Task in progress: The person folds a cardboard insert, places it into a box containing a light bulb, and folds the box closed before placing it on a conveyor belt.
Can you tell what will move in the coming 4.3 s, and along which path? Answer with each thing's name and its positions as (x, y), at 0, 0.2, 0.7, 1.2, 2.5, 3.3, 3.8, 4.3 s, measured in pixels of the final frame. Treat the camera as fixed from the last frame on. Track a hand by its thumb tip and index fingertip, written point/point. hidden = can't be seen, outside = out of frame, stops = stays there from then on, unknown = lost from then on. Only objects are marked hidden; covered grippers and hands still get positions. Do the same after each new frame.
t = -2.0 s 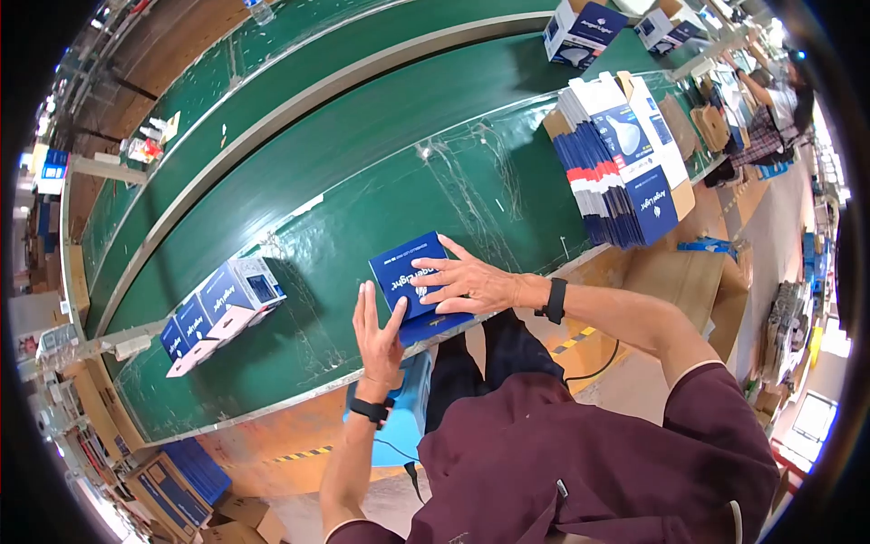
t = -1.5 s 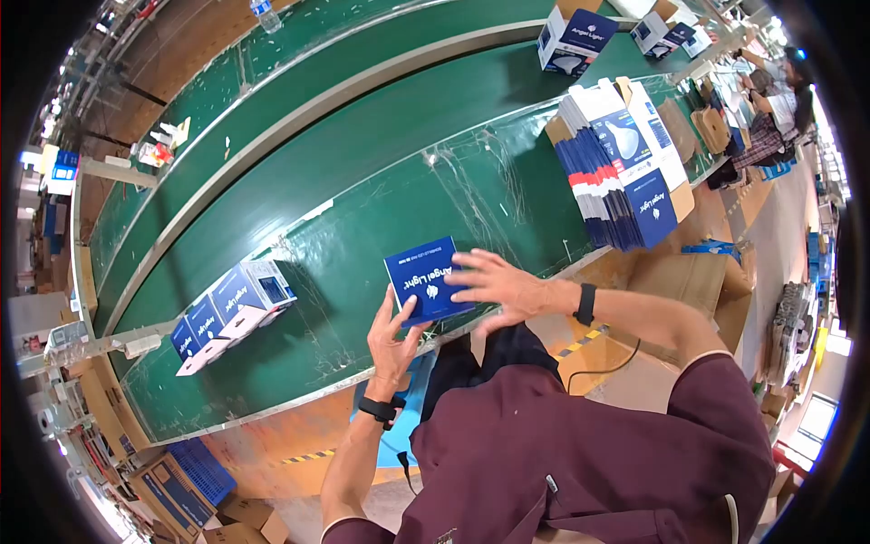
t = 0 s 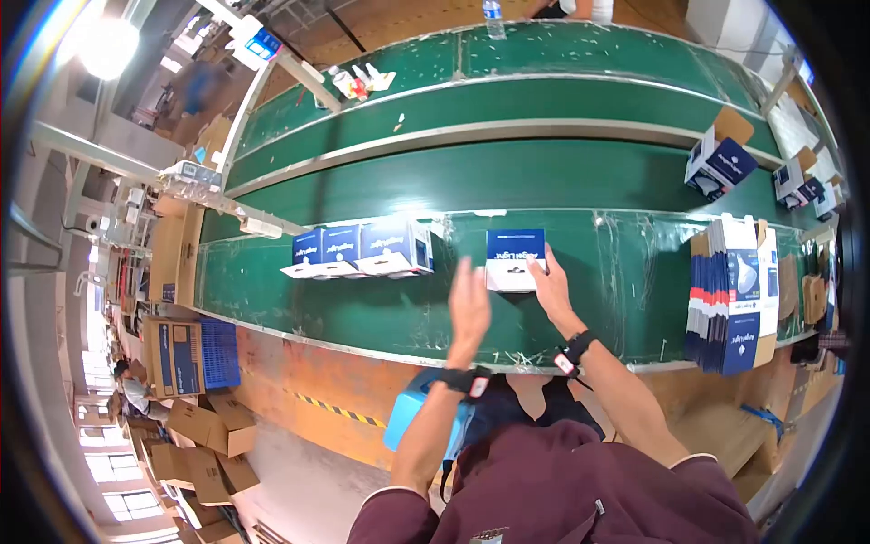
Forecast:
blue and white light bulb box: (515, 260) (451, 243) (383, 243) stops
blue and white light bulb box: (718, 163) (718, 163) (718, 163) (707, 157) (583, 289) (577, 284) stops
blue and white light bulb box: (306, 254) (307, 250) (272, 256) stops
left hand: (478, 273)/(466, 259) (302, 252)/(288, 249) (274, 242)/(271, 246) (546, 250)/(544, 227) (596, 271)/(593, 285) (580, 289)/(581, 296) (584, 299)/(581, 297) (465, 146)/(460, 129)
right hand: (530, 260)/(542, 241) (455, 242)/(472, 221) (473, 196)/(484, 179) (705, 154)/(704, 159) (595, 302)/(609, 283) (590, 303)/(618, 256) (594, 292)/(604, 267) (586, 298)/(604, 262)

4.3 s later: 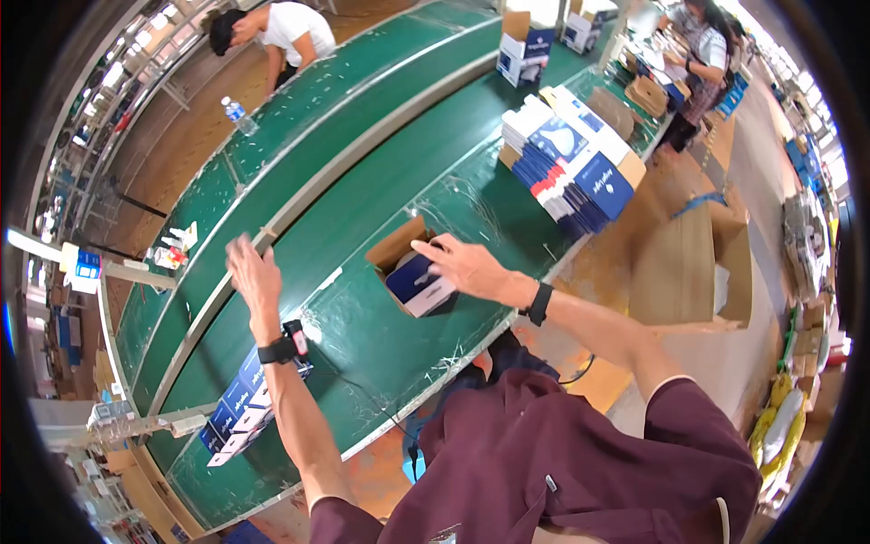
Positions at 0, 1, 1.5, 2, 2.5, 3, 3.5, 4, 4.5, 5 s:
blue and white light bulb box: (276, 366) (276, 366) (276, 366) (276, 366) (276, 366) (276, 366) (276, 366) (276, 366) (276, 366) (259, 380)
blue and white light bulb box: (416, 276) (423, 284) (426, 286) (426, 287) (426, 283) (425, 291) (426, 282) (426, 281) (343, 301) (297, 342)
left hand: (259, 248)/(247, 238) (434, 318)/(427, 313) (431, 330)/(428, 307) (437, 321)/(436, 293) (435, 325)/(433, 297) (411, 332)/(421, 306) (422, 310)/(413, 299) (414, 277)/(388, 268) (332, 298)/(309, 291) (285, 335)/(267, 326)
right hand: (433, 279)/(418, 242) (447, 309)/(452, 304) (429, 279)/(431, 252) (436, 293)/(423, 282) (438, 296)/(419, 283) (452, 301)/(441, 302) (446, 290)/(443, 269) (437, 277)/(443, 248) (348, 295)/(354, 269) (371, 189)/(379, 174)

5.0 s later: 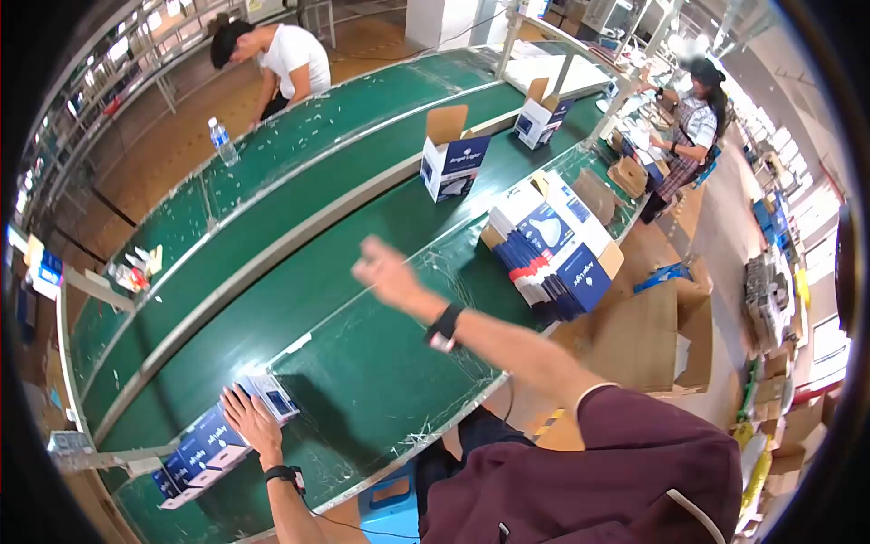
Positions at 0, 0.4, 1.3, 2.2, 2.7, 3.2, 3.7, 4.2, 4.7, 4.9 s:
blue and white light bulb box: (453, 163) (456, 162) (422, 356) (421, 362) (430, 371) (423, 365) (420, 358) stops
left hand: (252, 399)/(233, 386) (309, 361)/(272, 341) (411, 342)/(402, 355) (424, 351)/(425, 352) (425, 364)/(426, 355) (374, 372)/(351, 341) (413, 393)/(411, 374) (417, 403)/(415, 398) (413, 404)/(412, 399) (414, 405)/(419, 390)
right hand: (358, 269)/(365, 250) (445, 159)/(449, 152) (429, 367)/(414, 343) (440, 380)/(431, 355) (443, 383)/(436, 350) (412, 376)/(408, 329) (432, 396)/(423, 372) (437, 389)/(435, 386) (440, 392)/(430, 377) (437, 354)/(433, 330)

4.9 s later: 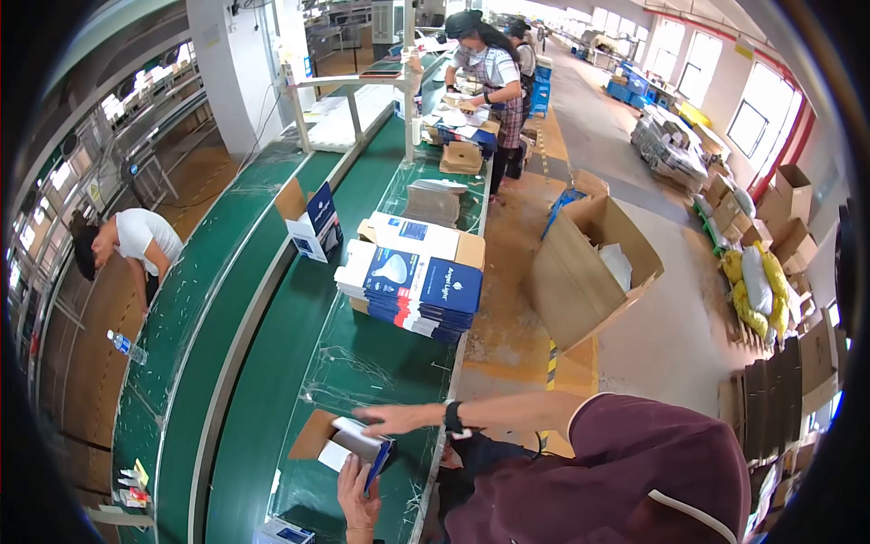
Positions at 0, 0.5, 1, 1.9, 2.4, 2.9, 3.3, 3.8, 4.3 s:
left hand: (377, 481)/(370, 468) (370, 484)/(367, 457) (371, 484)/(361, 457) (377, 480)/(350, 471) (378, 476)/(330, 469) (369, 501)/(338, 479) (369, 494)/(353, 483) (374, 481)/(342, 481) (377, 485)/(354, 478)
right hand: (364, 432)/(352, 414) (361, 437)/(354, 430) (370, 471)/(341, 461) (375, 460)/(361, 462) (374, 456)/(339, 443) (372, 457)/(344, 445) (367, 452)/(354, 449) (375, 446)/(354, 449) (377, 444)/(362, 450)

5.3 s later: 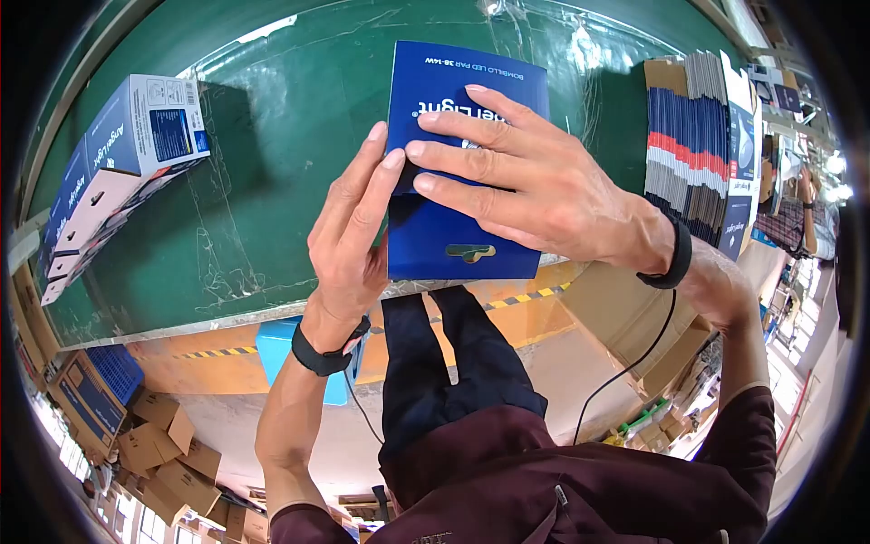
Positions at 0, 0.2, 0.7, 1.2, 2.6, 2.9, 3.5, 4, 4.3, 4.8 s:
blue and white light bulb box: (465, 156) (470, 156) (485, 167) (488, 169) (503, 183) (512, 166) (505, 145) (501, 138) (514, 148) (546, 157)
left hand: (405, 203)/(400, 150) (417, 202)/(400, 145) (419, 202)/(433, 154) (456, 233)/(450, 167) (479, 245)/(481, 203) (486, 225)/(472, 167) (474, 131)/(422, 79) (480, 145)/(464, 134) (494, 163)/(474, 168) (515, 230)/(514, 204)
right hand: (479, 216)/(430, 188) (474, 214)/(432, 188) (489, 234)/(452, 200) (539, 258)/(534, 206) (564, 232)/(558, 206) (570, 216)/(548, 170) (554, 177)/(542, 138) (537, 174)/(557, 137) (545, 195)/(556, 188) (576, 254)/(603, 189)

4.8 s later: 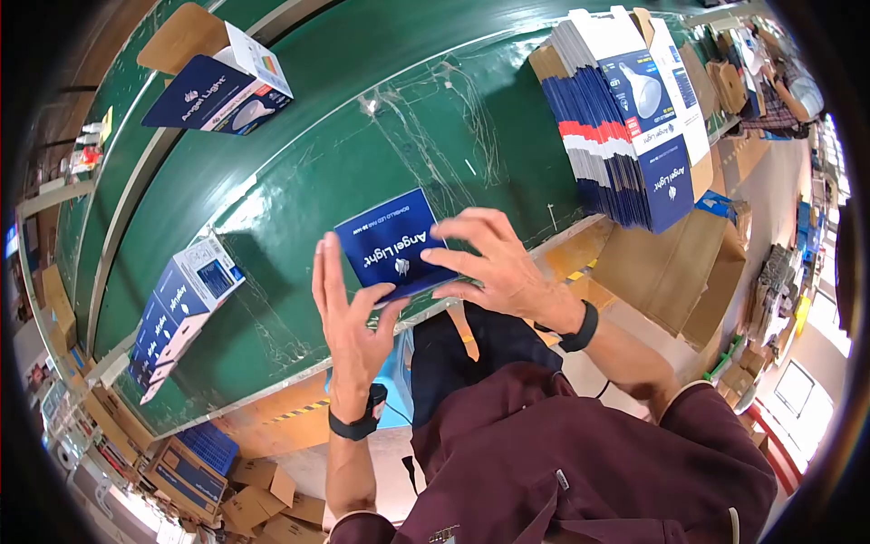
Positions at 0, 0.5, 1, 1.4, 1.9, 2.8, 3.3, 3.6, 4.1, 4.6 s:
blue and white light bulb box: (394, 249) (396, 267) (386, 258) (316, 244) (209, 265) hidden hidden hidden hidden hidden
blue and white light bulb box: (220, 86) (220, 86) (220, 86) (220, 86) (220, 86) (151, 190) (278, 332) (314, 333) (310, 303) (311, 285)
blue and white light bulb box: (145, 364) (145, 364) (145, 364) (145, 364) (148, 364) (143, 401) stops
blue and white light bulb box: (141, 382) (141, 382) (141, 382) (141, 382) (135, 385) (141, 414) stops
left hand: (396, 295)/(382, 286) (408, 316)/(398, 307) (369, 276)/(334, 254) (293, 261)/(278, 236) (139, 361)/(133, 364) (127, 363)/(110, 350) (279, 346)/(263, 328) (299, 310)/(317, 302) (331, 281)/(342, 281) (341, 277)/(355, 263)
right hand: (442, 294)/(430, 255) (441, 302)/(435, 287) (408, 252)/(417, 216) (334, 243)/(341, 200) (210, 272)/(215, 253) (146, 212)/(142, 216) (293, 272)/(233, 270) (362, 311)/(334, 286) (341, 293)/(330, 276) (355, 293)/(299, 279)

